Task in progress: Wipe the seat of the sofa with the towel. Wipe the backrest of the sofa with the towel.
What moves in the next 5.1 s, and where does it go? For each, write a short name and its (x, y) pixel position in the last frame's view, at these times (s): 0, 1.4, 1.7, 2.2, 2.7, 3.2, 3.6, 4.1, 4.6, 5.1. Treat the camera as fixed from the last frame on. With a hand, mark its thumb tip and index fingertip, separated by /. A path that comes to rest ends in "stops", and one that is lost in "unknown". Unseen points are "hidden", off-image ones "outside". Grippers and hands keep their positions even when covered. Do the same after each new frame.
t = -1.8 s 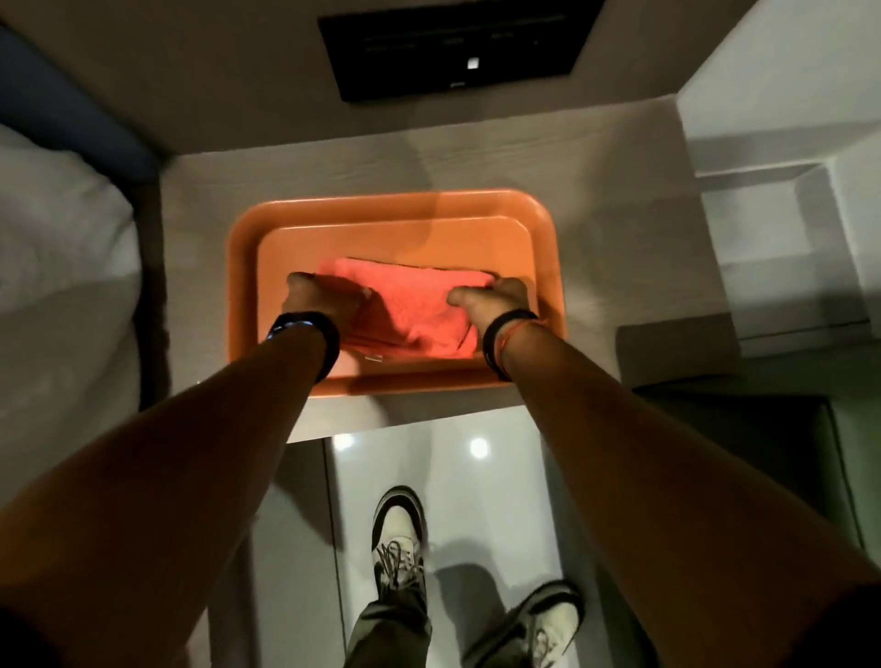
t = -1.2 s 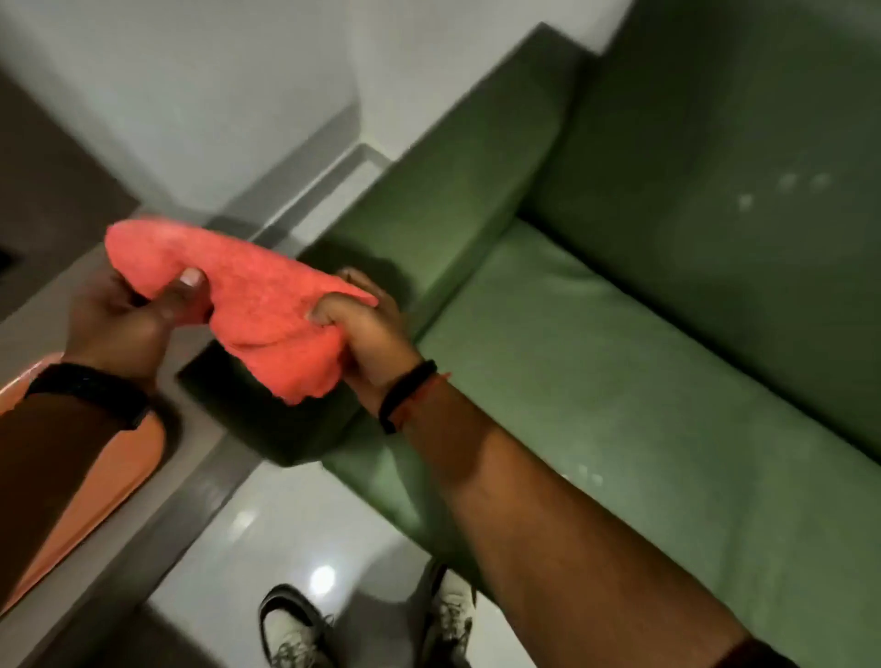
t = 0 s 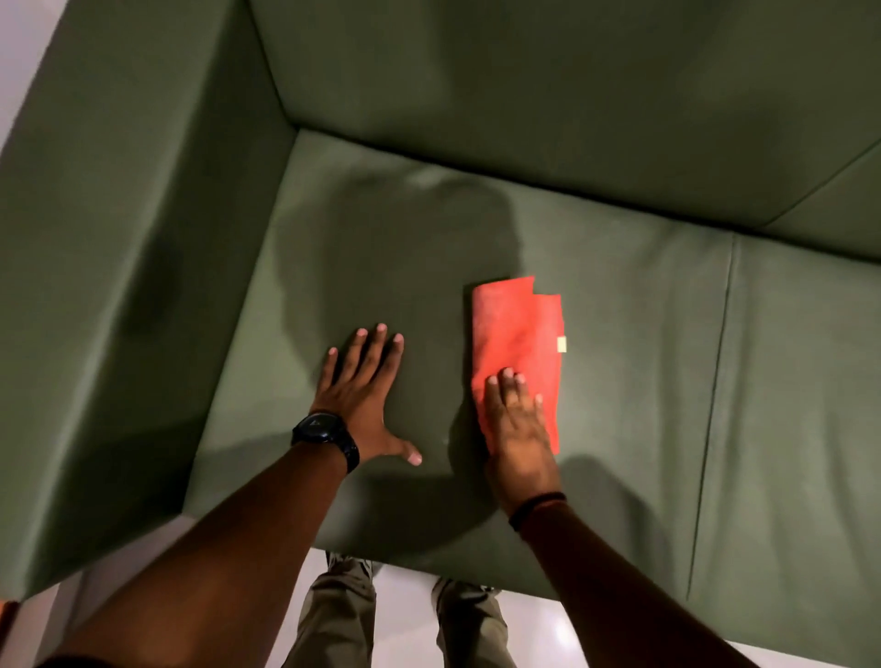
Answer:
coral red towel: (518, 361) (502, 417) outside outside outside outside outside outside outside outside
left hand: (419, 461)/(393, 332) (443, 383)/(400, 267) (466, 88)/outside outside (445, 39)/outside (451, 53)/outside outside (428, 80)/outside (469, 63)/outside outside
right hand: (502, 435)/(493, 380) (522, 409)/(501, 378) outside (508, 77)/(486, 27) (526, 9)/outside (543, 32)/outside (546, 78)/(538, 67) outside (555, 49)/(530, 29) outside

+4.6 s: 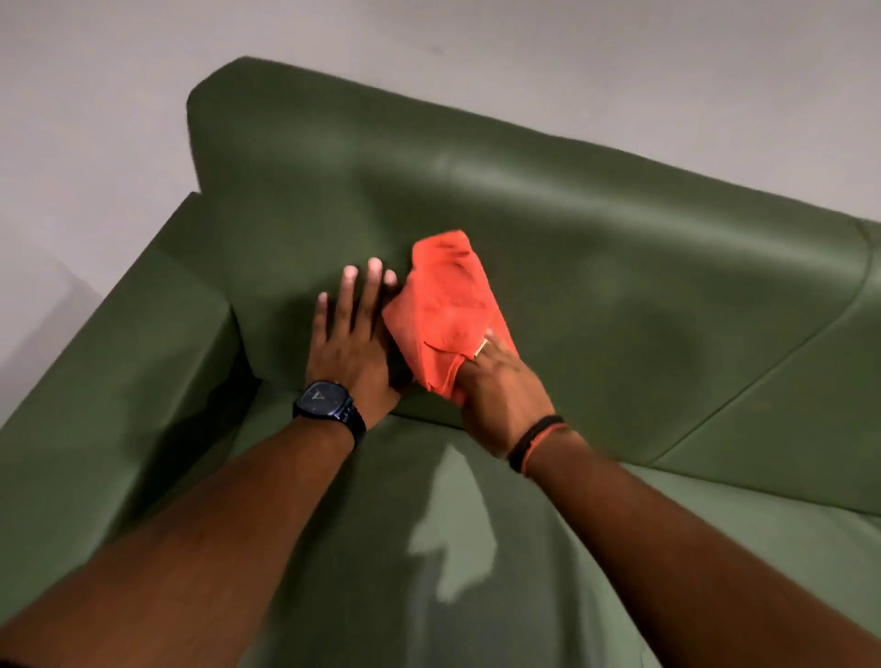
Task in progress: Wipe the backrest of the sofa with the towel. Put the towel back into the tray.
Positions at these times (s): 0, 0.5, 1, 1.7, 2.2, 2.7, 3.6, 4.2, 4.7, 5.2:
coral red towel: (447, 314) outside outside outside outside outside (826, 653) (835, 650) outside outside
left hand: (406, 380)/(385, 273) (784, 446)/(823, 352) (846, 454)/outside (848, 426)/outside (841, 429)/outside (814, 627)/(813, 541) outside/(748, 632) outside/(746, 632) (770, 635)/(736, 616) outside
right hand: (466, 390)/(448, 370) outside outside outside outside outside outside outside outside outside

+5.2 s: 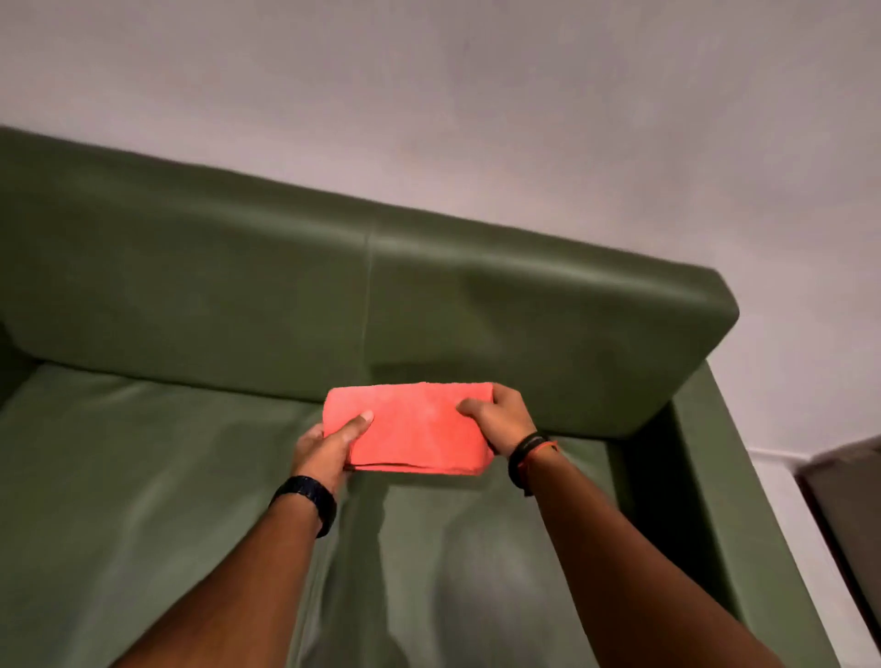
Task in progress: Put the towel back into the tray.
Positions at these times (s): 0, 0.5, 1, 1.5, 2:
coral red towel: (410, 427) (129, 407) hidden hidden outside
left hand: (372, 419)/(366, 417) (118, 396)/(135, 398) unknown
right hand: (458, 404)/(456, 399) (139, 357)/(145, 367) unknown

